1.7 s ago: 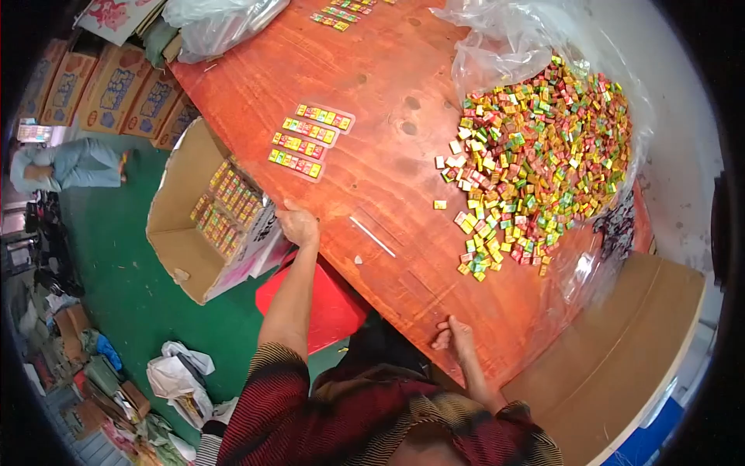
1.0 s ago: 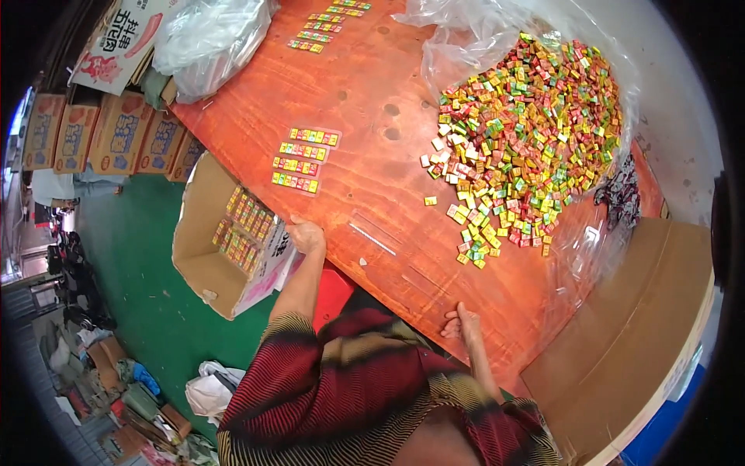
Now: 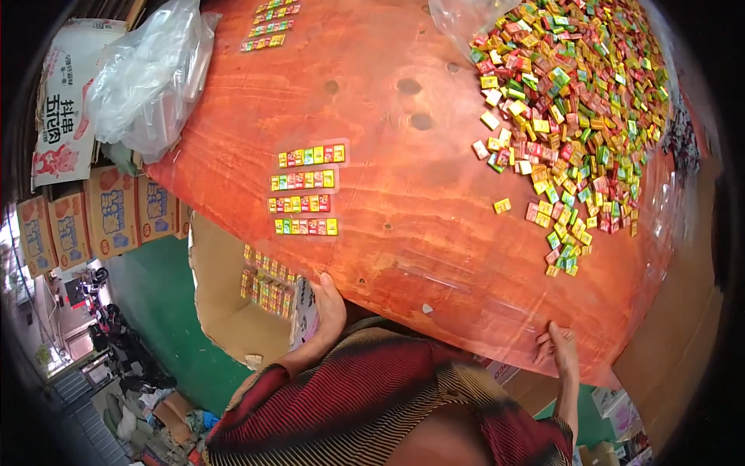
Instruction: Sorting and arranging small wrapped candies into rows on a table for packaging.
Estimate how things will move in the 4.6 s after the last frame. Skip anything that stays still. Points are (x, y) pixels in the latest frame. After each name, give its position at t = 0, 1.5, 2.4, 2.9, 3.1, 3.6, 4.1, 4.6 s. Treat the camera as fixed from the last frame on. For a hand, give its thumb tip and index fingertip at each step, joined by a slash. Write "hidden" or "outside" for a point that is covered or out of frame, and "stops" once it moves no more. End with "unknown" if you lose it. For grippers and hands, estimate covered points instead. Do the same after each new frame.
filled candy tray: (306, 227) (266, 109) (243, 110) stops
filled candy tray: (299, 204) (264, 93) (242, 95) stops
filled candy tray: (303, 179) (264, 77) (246, 76) stops
filled candy tray: (311, 155) (276, 59) (259, 58) stops
clear plastic tray: (438, 283) (438, 283) (438, 283) (446, 269) (447, 266) (446, 263) (437, 252) (436, 238)
clear plastic tray: hidden (516, 308) (516, 308) (516, 308) (508, 303) (502, 299) (491, 284) (491, 284)
clear plastic tray: hidden hidden hidden (642, 281) (608, 295) (573, 320) (541, 311) (556, 315)
clear plastic tray: hidden hidden hidden hidden (629, 310) (629, 310) (629, 310) (607, 311)
left hand: (325, 275)/(319, 273) (283, 89)/(281, 64) (363, 178)/(381, 163) (472, 295)/(496, 267) (470, 291)/(493, 276) (465, 287)/(488, 276) (449, 264)/(466, 239) (432, 259)/(446, 231)
right hand: (555, 322)/(542, 346) (574, 322)/(558, 343) (552, 331)/(555, 326) (630, 274)/(635, 271) (591, 285)/(592, 284) (571, 319)/(579, 312) (545, 299)/(550, 294) (593, 298)/(600, 287)

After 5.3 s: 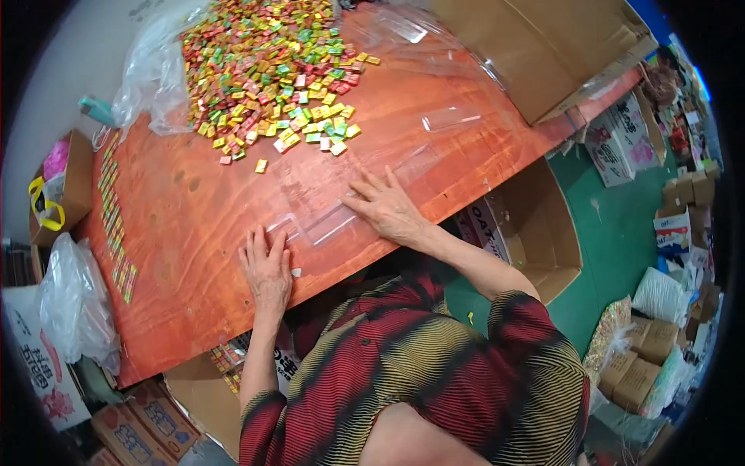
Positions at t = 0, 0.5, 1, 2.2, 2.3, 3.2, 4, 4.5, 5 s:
yellow wrapped candy: (261, 167) (261, 167) (264, 163) (248, 189) (247, 188) (240, 198) hidden hidden hidden
left hand: (287, 253)/(282, 235) (275, 221)/(266, 200) (282, 181)/(274, 162) (269, 187)/(258, 178) (266, 190)/(258, 180) (263, 204)/(248, 183) (286, 180)/(275, 161) (283, 187)/(275, 168) (275, 195)/(268, 179)
right hand: (361, 217)/(345, 199) (354, 157)/(348, 142) (305, 158)/(293, 156) (311, 159)/(309, 149) (309, 167)/(308, 158) (274, 173)/(272, 159) (310, 147)/(303, 144) (299, 167)/(297, 160) (292, 144)/(297, 139)

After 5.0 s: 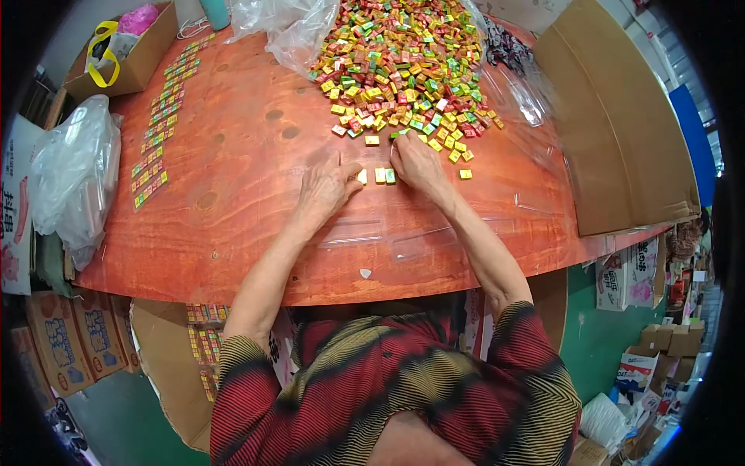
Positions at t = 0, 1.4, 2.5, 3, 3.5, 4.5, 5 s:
clear plastic tray: (350, 233) (350, 233) (347, 229) (346, 231) (330, 228) (320, 230) (323, 231)
clear plastic tray: (421, 243) (421, 243) (421, 243) (428, 242) (435, 241) (442, 231) (442, 231)
left hand: (360, 187)/(361, 170) (348, 189)/(351, 164) (343, 253)/(339, 217) (346, 259)/(340, 219) (328, 257)/(312, 216) (320, 244)/(309, 217) (323, 245)/(312, 218)
right hand: (397, 150)/(402, 148) (373, 189)/(373, 175) (377, 238)/(369, 212) (386, 239)/(384, 200) (413, 239)/(414, 206) (333, 242)/(335, 226) (334, 248)/(335, 222)

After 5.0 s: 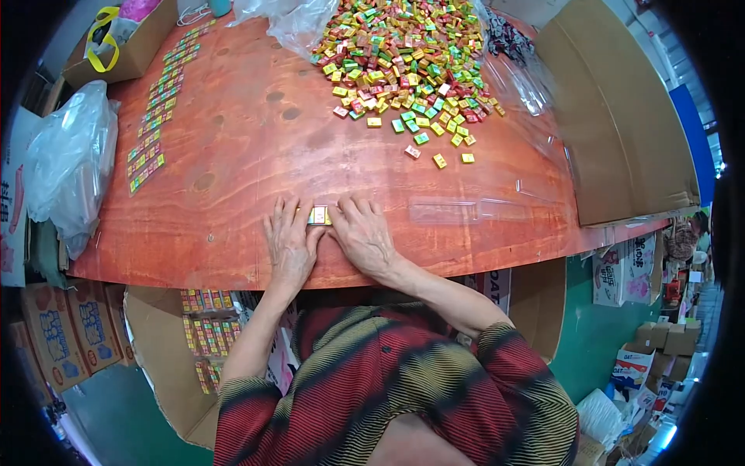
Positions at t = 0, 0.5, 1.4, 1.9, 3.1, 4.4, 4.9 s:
clear plastic tray: (322, 216) (337, 219) hidden hidden (318, 214) (236, 214) (234, 214)
clear plastic tray: (442, 212) (442, 212) hidden hidden hidden (434, 219) (372, 233)
left hand: (321, 231)/(311, 202) (322, 240)/(312, 209) (355, 202)/(357, 191) (353, 198)/(356, 190) (317, 228)/(311, 198) (270, 226)/(262, 196) (312, 228)/(299, 192)
right hand: (333, 234)/(335, 206) (401, 135)/(402, 130) (371, 202)/(362, 188) (383, 189)/(379, 178) (345, 218)/(337, 199) (413, 217)/(411, 198) (420, 201)/(422, 179)

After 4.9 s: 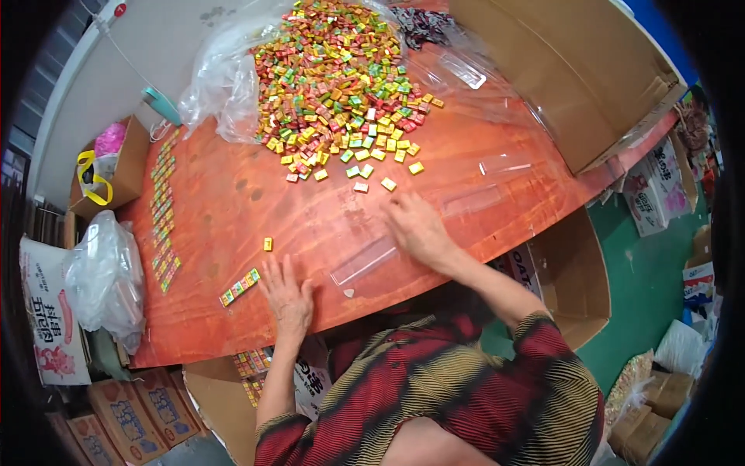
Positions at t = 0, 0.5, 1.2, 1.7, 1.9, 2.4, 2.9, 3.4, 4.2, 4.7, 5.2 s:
left hand: (310, 280)/(288, 255) (330, 193)/(303, 172) (356, 249)/(344, 226) (328, 256)/(315, 234) (290, 226)/(279, 212) (303, 231)/(296, 219) (307, 209)/(303, 193) (317, 218)/(311, 205) (299, 239)/(292, 221) (318, 228)/(310, 207) (270, 227)/(265, 215)
right hand: (389, 225)/(382, 206) (372, 134)/(381, 108) (366, 175)/(359, 164) (318, 201)/(313, 193) (306, 201)/(305, 198) (338, 191)/(338, 186) (316, 195)/(314, 188) (335, 197)/(330, 186) (304, 223)/(310, 210) (313, 220)/(315, 216) (480, 212)/(483, 196)

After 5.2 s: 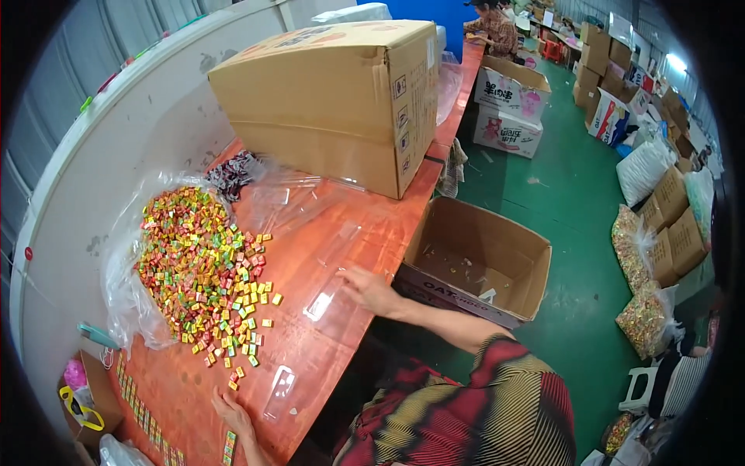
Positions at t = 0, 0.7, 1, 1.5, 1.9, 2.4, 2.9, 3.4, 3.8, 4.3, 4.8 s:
red wrapped candy: hidden (235, 378) (235, 378) (235, 378) (239, 374) (248, 380) (251, 380) (256, 372) stops
green wrapped candy: hidden (254, 361) (254, 361) (254, 361) hidden hidden hidden (264, 354) (270, 354) stops
left hand: (226, 396)/(217, 389) (226, 407)/(214, 400) (228, 407)/(217, 399) (238, 402)/(227, 394) (254, 382)/(241, 377) (254, 378)/(247, 373) (265, 382)/(252, 375) (270, 374)/(254, 363) (278, 365)/(262, 356) (273, 370)/(262, 360) (268, 375)/(259, 366)
right hand: (345, 289)/(339, 276) (348, 229)/(336, 222) (280, 335)/(270, 331) (276, 343)/(266, 339) (255, 365)/(250, 362) (257, 368)/(248, 369) (264, 368)/(254, 367) (278, 349)/(265, 342) (281, 354)/(274, 345) (280, 338)/(274, 330) (270, 347)/(272, 336)

